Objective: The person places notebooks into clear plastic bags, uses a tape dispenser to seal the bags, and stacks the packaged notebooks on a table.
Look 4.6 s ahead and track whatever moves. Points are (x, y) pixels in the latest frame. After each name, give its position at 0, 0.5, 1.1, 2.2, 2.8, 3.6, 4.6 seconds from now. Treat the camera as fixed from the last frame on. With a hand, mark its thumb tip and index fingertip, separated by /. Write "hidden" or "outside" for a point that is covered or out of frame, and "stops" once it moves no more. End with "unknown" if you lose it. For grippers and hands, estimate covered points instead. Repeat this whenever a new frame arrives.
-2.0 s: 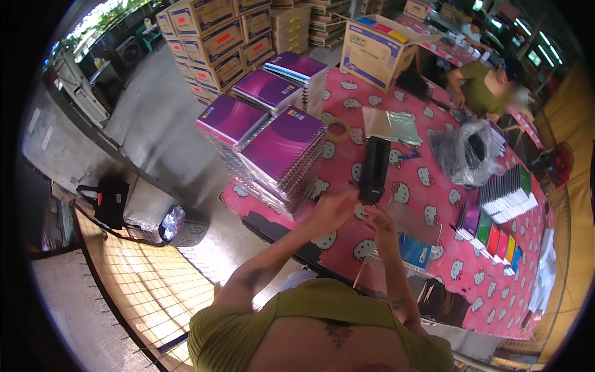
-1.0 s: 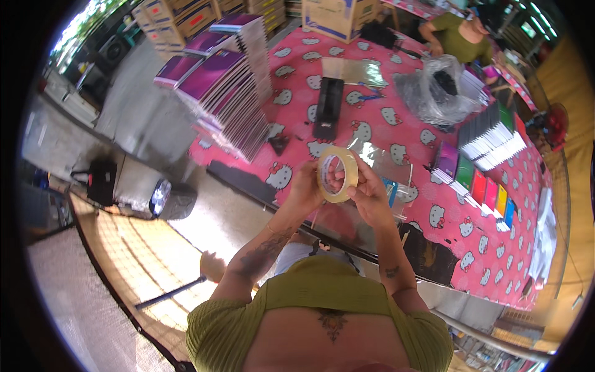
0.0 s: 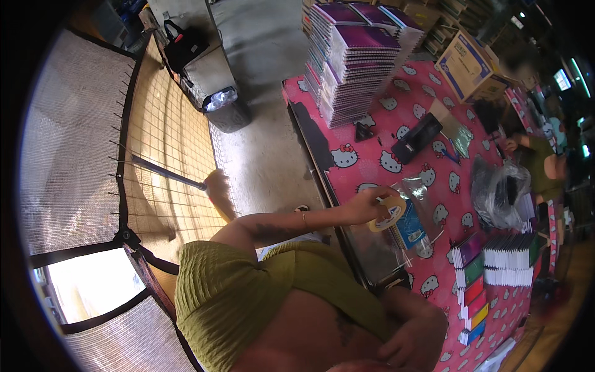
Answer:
clear tape roll: (388, 213) (407, 210) (417, 231) (439, 223) (436, 224) (409, 229) (375, 243)
black tape dispenser core: (363, 131) (363, 131) (363, 131) (363, 131) (363, 131) (363, 131) (358, 162)
left hand: (386, 214)/(396, 196) (381, 205)/(402, 182) (393, 216)/(395, 217) (399, 217)/(416, 207) (395, 206)/(410, 197) (393, 209)/(401, 199) (359, 164)/(366, 151)
right hand: outside (437, 251)/(459, 220) (392, 233)/(402, 218) (406, 234)/(416, 214) (407, 237)/(416, 219) (385, 233)/(399, 220) (383, 241)/(380, 232)

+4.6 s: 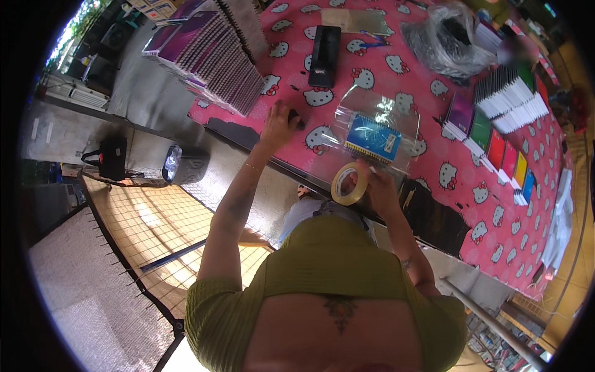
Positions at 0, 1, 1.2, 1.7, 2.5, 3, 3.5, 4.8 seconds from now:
clear tape roll: (350, 183) (354, 186) (354, 186) (351, 188) (330, 44) (329, 40) (327, 42) (325, 45)
black tape dispenser core: (295, 119) (356, 186) (356, 184) (354, 190) hidden hidden hidden hidden
left hand: (297, 120)/(293, 105) (357, 204)/(362, 181) (358, 202)/(363, 180) (349, 213)/(363, 181) (334, 56)/(325, 44) (333, 58)/(327, 47) (327, 54)/(320, 46) (295, 86)/(291, 86)
right hand: (367, 170)/(360, 163) (375, 181)/(371, 180) (375, 179)/(371, 178) (374, 181)/(369, 176) (334, 30)/(335, 33) (334, 30)/(338, 31) (334, 36)/(335, 36) (314, 140)/(315, 132)

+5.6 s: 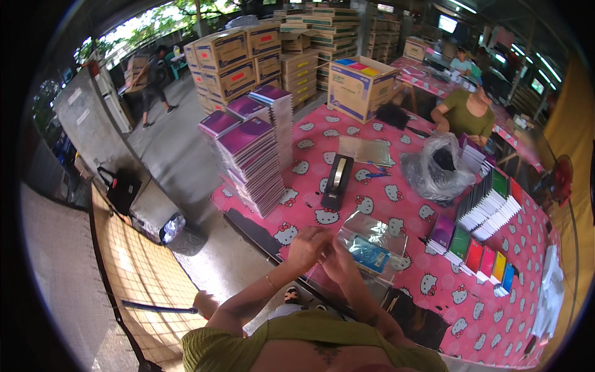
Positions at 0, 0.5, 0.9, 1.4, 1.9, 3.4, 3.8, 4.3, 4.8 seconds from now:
left hand: (325, 240)/(328, 230) (333, 238)/(320, 212) (316, 263)/(317, 244) (261, 257)/(265, 252) (143, 203)/(134, 190) (345, 218)/(343, 200) (336, 191)/(334, 190) (329, 207)/(328, 205) (363, 242)/(371, 236)
right hand: (337, 239)/(329, 236) (347, 242)/(324, 233) (332, 228)/(310, 218) (268, 250)/(274, 237) (287, 271)/(288, 264) (384, 258)/(392, 242) (369, 252)/(374, 240) (366, 250)/(373, 236) (363, 249)/(369, 238)

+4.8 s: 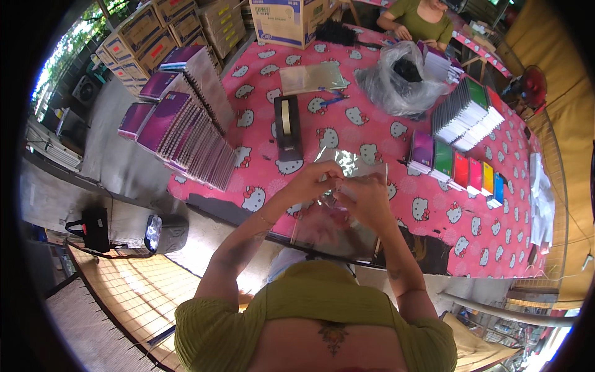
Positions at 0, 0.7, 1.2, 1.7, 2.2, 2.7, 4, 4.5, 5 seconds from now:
notebook bundle in clear plastic bag: (346, 195) (354, 194) (351, 192) (350, 190) (353, 193) (351, 192) (349, 191) (349, 190) (356, 186)
left hand: (336, 188)/(343, 178) (358, 188)/(362, 183) (346, 180)/(345, 158) (347, 163)/(353, 152) (350, 185)/(351, 174) (353, 184)/(351, 177) (311, 165)/(311, 162) (351, 168)/(353, 170) (365, 199)/(359, 167)
right hand: (339, 198)/(342, 183) (358, 215)/(357, 197) (369, 174)/(370, 166) (356, 175)/(350, 166) (354, 201)/(359, 169) (360, 189)/(367, 175) (359, 186)/(366, 168) (351, 185)/(361, 163) (357, 210)/(343, 209)

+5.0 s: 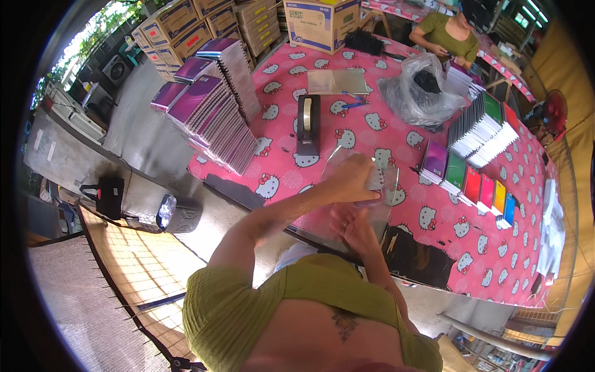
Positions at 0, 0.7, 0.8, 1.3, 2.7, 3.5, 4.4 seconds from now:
notebook bundle in clear plastic bag: (366, 183) (367, 199) (365, 200) (367, 203) (368, 200) (366, 194) (366, 195)
left hand: (373, 196)/(371, 165) (308, 136)/(305, 134) (301, 133)/(300, 133) (320, 164)/(325, 157) (360, 201)/(369, 187) (327, 138)/(321, 131) (368, 179)/(368, 169)
right hand: (364, 207)/(351, 205) (377, 190)/(380, 178) (361, 197)/(365, 185) (355, 201)/(360, 186) (372, 205)/(373, 189) (371, 195)/(380, 182) (371, 193)/(380, 179)

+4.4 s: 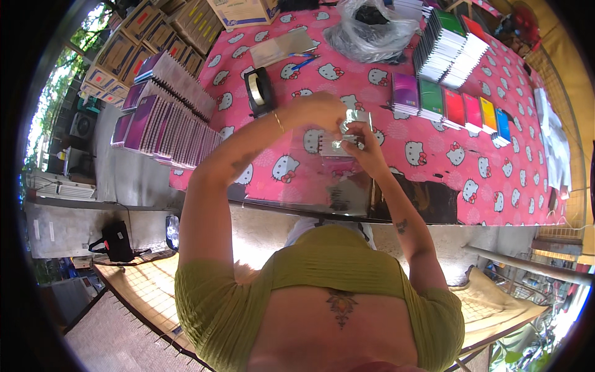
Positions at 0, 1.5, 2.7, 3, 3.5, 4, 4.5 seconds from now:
yellow spiral notebook: (488, 114) (488, 114) (496, 173) (499, 180) (499, 180) (499, 180) hidden
pink spiral notebook: (472, 110) (472, 110) (476, 110) (463, 169) (470, 176) hidden hidden
green spiral notebook: (430, 97) (430, 97) (430, 97) (433, 95) (476, 169) (526, 161) (526, 161)
yellow spiral notebook: hidden hidden (513, 119) (513, 119) (497, 115) (465, 173) (465, 170)
red spiral notebook: (454, 107) (454, 107) (454, 107) (454, 107) (454, 107) (480, 110) (450, 178)
left hand: (336, 132)/(333, 121) (245, 84)/(230, 78) (466, 147)/(460, 138) (426, 112)/(434, 101) (462, 161)/(464, 148) (473, 112)/(475, 102) (449, 128)/(447, 116)
right hand: (342, 145)/(348, 127) (444, 177)/(450, 171) (472, 128)/(473, 115) (461, 182)/(459, 173) (482, 127)/(481, 117) (469, 167)/(465, 162) (470, 126)/(471, 114)

